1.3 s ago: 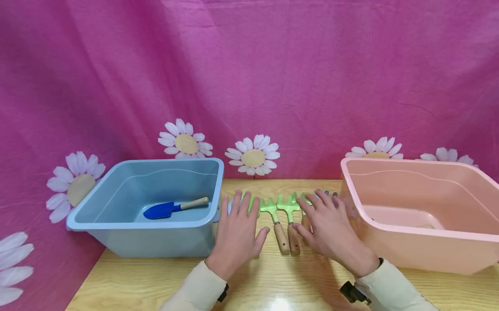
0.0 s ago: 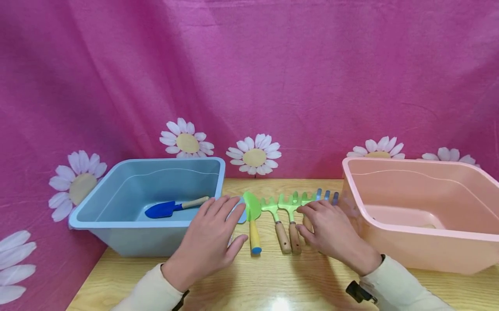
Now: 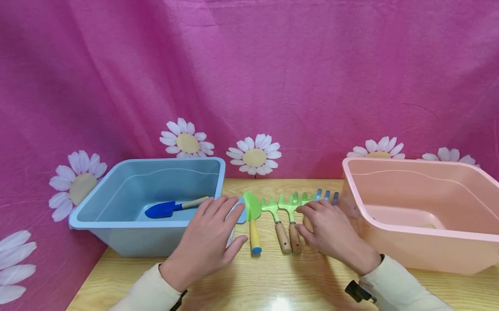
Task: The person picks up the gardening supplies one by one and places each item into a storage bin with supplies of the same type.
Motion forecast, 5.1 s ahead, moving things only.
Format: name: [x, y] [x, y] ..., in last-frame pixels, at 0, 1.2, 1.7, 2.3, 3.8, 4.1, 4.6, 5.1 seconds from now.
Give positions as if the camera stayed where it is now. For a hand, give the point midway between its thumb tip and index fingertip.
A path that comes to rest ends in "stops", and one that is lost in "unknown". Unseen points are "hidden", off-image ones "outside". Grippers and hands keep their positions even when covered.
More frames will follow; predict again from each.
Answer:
left hand: [249, 218] [189, 209] [155, 211] [145, 219] [145, 224] stops
right hand: [298, 215] [269, 212] [253, 214] [245, 215] [230, 225] stops

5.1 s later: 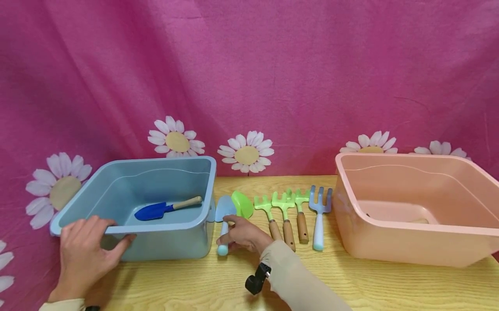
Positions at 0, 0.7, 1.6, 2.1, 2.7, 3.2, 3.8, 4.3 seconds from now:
light blue trowel: [225, 222] [227, 212] [240, 196] [238, 191] [243, 182] [233, 174] [226, 166] [213, 163]
right hand: [224, 227] [231, 219] [245, 211] [246, 209] [254, 198] [245, 189] [241, 182] [229, 180]

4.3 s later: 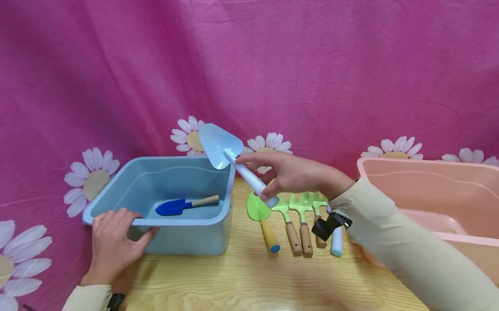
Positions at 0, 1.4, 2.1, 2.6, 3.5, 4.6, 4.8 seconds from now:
light blue trowel: [236, 162] [185, 170] [179, 174] [173, 180] [195, 208] stops
right hand: [251, 179] [207, 186] [194, 182] [190, 187] [187, 180] [230, 170] [239, 176]

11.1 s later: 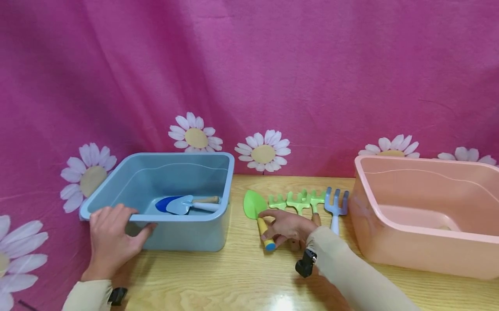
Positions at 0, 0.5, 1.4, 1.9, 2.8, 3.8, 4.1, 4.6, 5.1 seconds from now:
green trowel with yellow handle: [260, 219] [260, 219] [267, 227] [267, 231] [268, 226] [261, 212] [247, 201] [229, 188] [218, 178]
right hand: [263, 222] [263, 224] [272, 237] [274, 242] [277, 239] [271, 227] [259, 217] [244, 202] [235, 192]

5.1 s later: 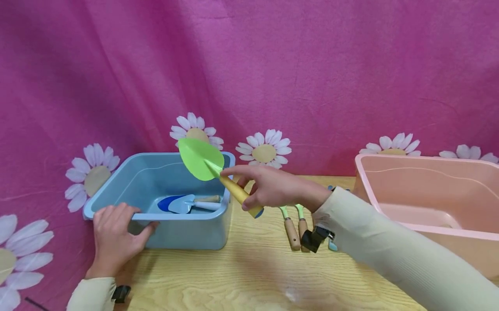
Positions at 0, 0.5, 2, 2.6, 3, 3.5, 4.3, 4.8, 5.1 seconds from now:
green trowel with yellow handle: [219, 176] [210, 163] [179, 185] [178, 188] [176, 189] [181, 213] stops
right hand: [236, 190] [226, 177] [195, 191] [194, 192] [193, 193] [194, 179] [223, 182] [251, 198] [269, 208]

